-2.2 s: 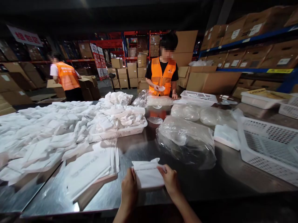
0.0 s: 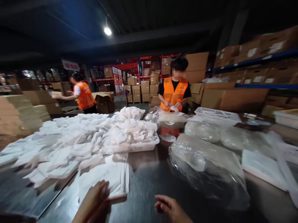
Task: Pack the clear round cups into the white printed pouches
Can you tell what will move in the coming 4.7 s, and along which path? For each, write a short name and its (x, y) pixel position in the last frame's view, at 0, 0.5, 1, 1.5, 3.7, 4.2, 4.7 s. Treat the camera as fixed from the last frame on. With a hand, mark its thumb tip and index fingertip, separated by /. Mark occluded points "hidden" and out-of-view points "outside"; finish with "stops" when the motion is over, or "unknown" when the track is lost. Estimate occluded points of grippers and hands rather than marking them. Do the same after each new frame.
white printed pouch: (102, 178) (106, 177) (107, 178) (113, 182) (148, 178) (161, 184) (161, 192)
clear round cup: hidden hidden hidden (181, 173) (161, 210) hidden hidden
left hand: (109, 189)/(110, 180) (97, 177)/(102, 170) (109, 176)/(111, 169) (110, 181)/(116, 175) (147, 205)/(162, 195) (155, 207)/(161, 194) (148, 208)/(144, 196)
right hand: (162, 204)/(154, 198) (196, 173)/(190, 166) unknown

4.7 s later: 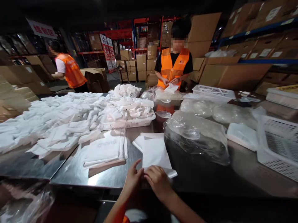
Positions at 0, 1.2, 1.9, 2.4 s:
white printed pouch: (156, 156) (159, 163) (158, 158) (157, 157)
left hand: (145, 167)/(142, 159) (140, 165)/(152, 159) (149, 176)/(156, 171) (146, 150)/(143, 155)

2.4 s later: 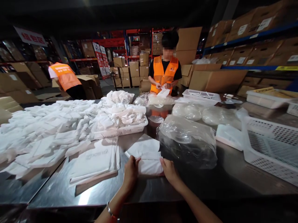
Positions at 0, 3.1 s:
white printed pouch: (142, 147) (148, 158)
left hand: (138, 159)/(135, 164) (143, 169)/(145, 171)
right hand: (160, 157)/(162, 169) (157, 197)/(152, 198)

